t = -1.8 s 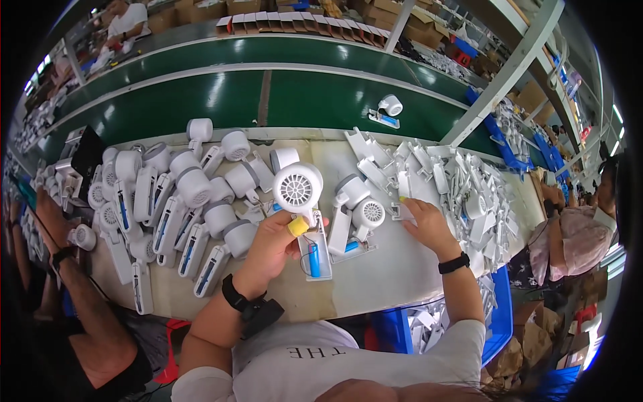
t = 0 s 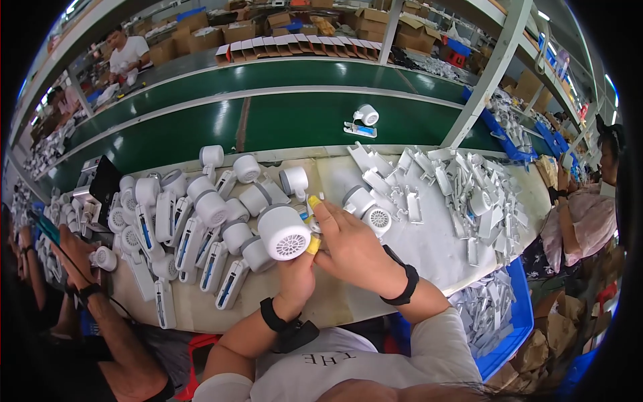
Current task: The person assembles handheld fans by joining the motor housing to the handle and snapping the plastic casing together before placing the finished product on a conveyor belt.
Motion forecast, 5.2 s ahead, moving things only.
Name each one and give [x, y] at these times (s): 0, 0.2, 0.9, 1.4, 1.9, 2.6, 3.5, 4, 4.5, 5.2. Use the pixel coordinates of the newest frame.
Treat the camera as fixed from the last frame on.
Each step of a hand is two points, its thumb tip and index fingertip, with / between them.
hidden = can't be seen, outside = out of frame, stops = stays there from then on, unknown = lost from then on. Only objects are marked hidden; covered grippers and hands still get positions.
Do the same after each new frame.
white handheld fan: [297, 233] [277, 223] [284, 219] [199, 137] [112, 168] hidden hidden hidden hidden hidden
white handheld fan: [363, 122] [363, 122] [363, 122] [363, 122] [363, 122] [324, 131] [328, 197] [343, 207] [346, 234] [290, 209]
white plastic handle cover: [318, 223] [308, 232] [314, 239] hidden hidden hidden hidden hidden hidden hidden
left hand: [308, 239]/[304, 223] [289, 230]/[284, 214] [288, 233]/[288, 206] [197, 158]/[193, 145] [107, 179]/[107, 181] [97, 214]/[96, 206] [302, 196]/[311, 191] [322, 228]/[319, 219] [336, 255]/[328, 237] [291, 211]/[301, 204]
right hand: [319, 249]/[318, 204] [307, 244]/[309, 198] [324, 254]/[341, 246] [292, 243]/[284, 220] [350, 193]/[344, 180] [333, 128]/[323, 107] [356, 190]/[349, 151] [366, 208]/[357, 184] [360, 236]/[340, 209] [416, 198]/[425, 185]

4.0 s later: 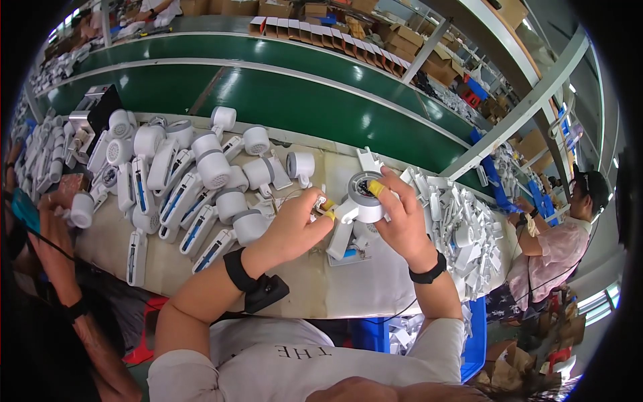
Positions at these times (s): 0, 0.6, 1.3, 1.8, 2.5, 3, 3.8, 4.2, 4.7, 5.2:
white handheld fan: [352, 204] [348, 230] [300, 191] [293, 181] [284, 185] [279, 175] [114, 121] [121, 132] hidden hidden
white handheld fan: [302, 174] [302, 174] [302, 174] [302, 174] [302, 174] [302, 174] [302, 174] [302, 174] [308, 184] [327, 181]
white plastic handle cover: hidden hidden [413, 212] [324, 201] [306, 194] [308, 195] hidden hidden hidden hidden
left hand: [327, 218]/[325, 208] [332, 248]/[327, 229] [301, 193]/[311, 189] [293, 189]/[298, 178] [297, 196]/[296, 181] [285, 180]/[288, 159] [120, 132]/[109, 129] [125, 152]/[117, 156] [301, 234]/[306, 223] [315, 177]/[328, 179]
right hand: [372, 211]/[375, 185] [364, 235]/[352, 204] [409, 216]/[420, 206] [320, 214]/[338, 179] [300, 212]/[319, 171] [323, 208]/[321, 204] [311, 223]/[308, 210] [376, 187]/[374, 180] [311, 211]/[320, 177] [327, 211]/[324, 196]

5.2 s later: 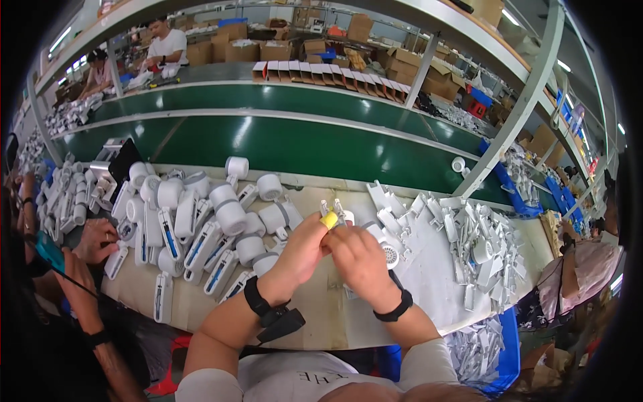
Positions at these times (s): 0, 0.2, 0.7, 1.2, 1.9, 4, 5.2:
white handheld fan: [335, 219] [321, 221] [328, 234] [342, 236] [352, 237] [322, 224] [316, 225]
white plastic handle cover: hidden hidden hidden hidden hidden [335, 278] [332, 235]
left hand: [325, 216]/[338, 216] [309, 202]/[323, 200] [309, 209]/[325, 206] [331, 240]/[331, 239] [336, 259]/[333, 243] [317, 225]/[325, 221] [317, 232]/[320, 223]
right hand: [339, 247]/[334, 233] [344, 254]/[355, 215] [364, 240]/[338, 218] [360, 245]/[373, 209] [371, 245]/[359, 212] [347, 287]/[338, 263] [332, 250]/[338, 219]

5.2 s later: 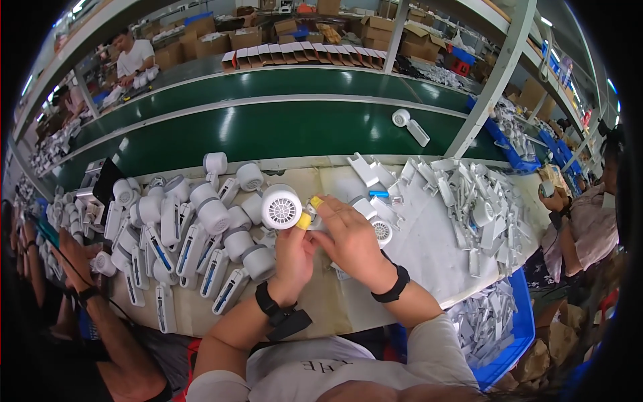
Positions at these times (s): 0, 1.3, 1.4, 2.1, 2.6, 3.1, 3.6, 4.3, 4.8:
white handheld fan: [297, 212] [297, 205] [267, 188] hidden hidden hidden hidden hidden hidden
white handheld fan: [410, 126] [410, 126] [410, 126] [390, 124] [365, 117] [279, 175] [113, 180] hidden hidden
white handheld fan: [268, 216] [268, 216] [268, 216] [268, 216] [268, 216] [268, 216] [268, 216] [283, 218] [336, 201]
white plastic handle cover: [318, 220] [314, 237] [272, 229] hidden hidden hidden hidden hidden hidden
left hand: [303, 218]/[305, 208] [287, 212]/[292, 195] [260, 208]/[261, 189] [119, 227]/[121, 215] [261, 178]/[267, 178] [286, 159]/[298, 163] [115, 189]/[109, 184] [143, 167]/[137, 155] [323, 207]/[325, 196]
right hand: [321, 234]/[320, 203] [321, 255]/[332, 246] [322, 252]/[328, 243] [400, 150]/[403, 148] [380, 130]/[385, 121] [317, 221]/[310, 201] [347, 213]/[345, 202] [306, 239]/[302, 217] [324, 232]/[338, 203]

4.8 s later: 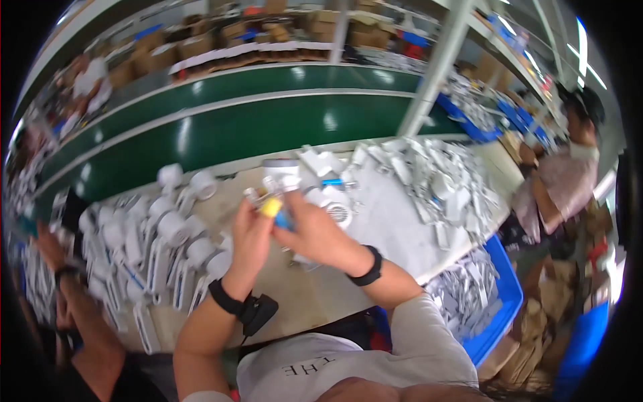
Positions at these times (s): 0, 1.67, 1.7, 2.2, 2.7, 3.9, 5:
white handheld fan: [277, 196] [302, 226] [304, 228] [304, 223] [236, 200] [256, 208] [241, 207]
white plastic handle cover: hidden hidden hidden hidden hidden [380, 233] [268, 218]
left hand: [270, 205]/[272, 194] [296, 250]/[288, 236] [294, 252]/[286, 238] [295, 240]/[298, 239] [232, 202]/[243, 192] [255, 213]/[265, 201] [245, 213]/[247, 201]
right hand: [276, 229]/[286, 198] [329, 232]/[306, 208] [327, 235]/[304, 211] [337, 207]/[315, 186] [380, 192]/[380, 187] [383, 242]/[365, 223] [271, 223]/[274, 182]

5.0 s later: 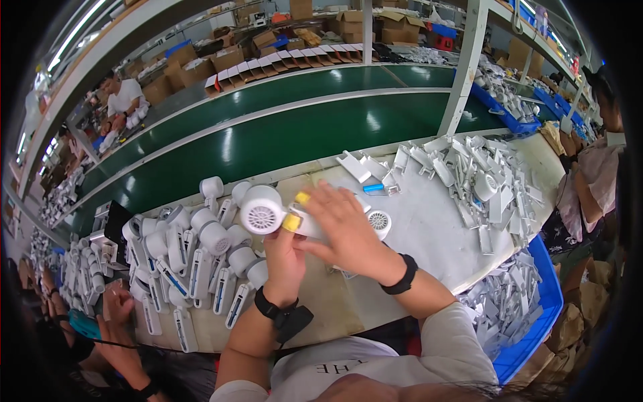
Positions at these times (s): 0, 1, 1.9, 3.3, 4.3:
white handheld fan: [282, 216] [170, 201] hidden hidden hidden
white handheld fan: [376, 225] [376, 225] [384, 230] [355, 229] [359, 240]
white plastic handle cover: [309, 225] [187, 232] hidden hidden hidden
left hand: [288, 221]/[290, 209] [168, 206]/[157, 197] [293, 240]/[296, 218] [339, 239]/[345, 237] [355, 257]/[349, 255]
right hand: [313, 230]/[315, 191] [346, 255]/[340, 236] [395, 234]/[385, 199] [376, 243]/[369, 188] [367, 247]/[356, 213]

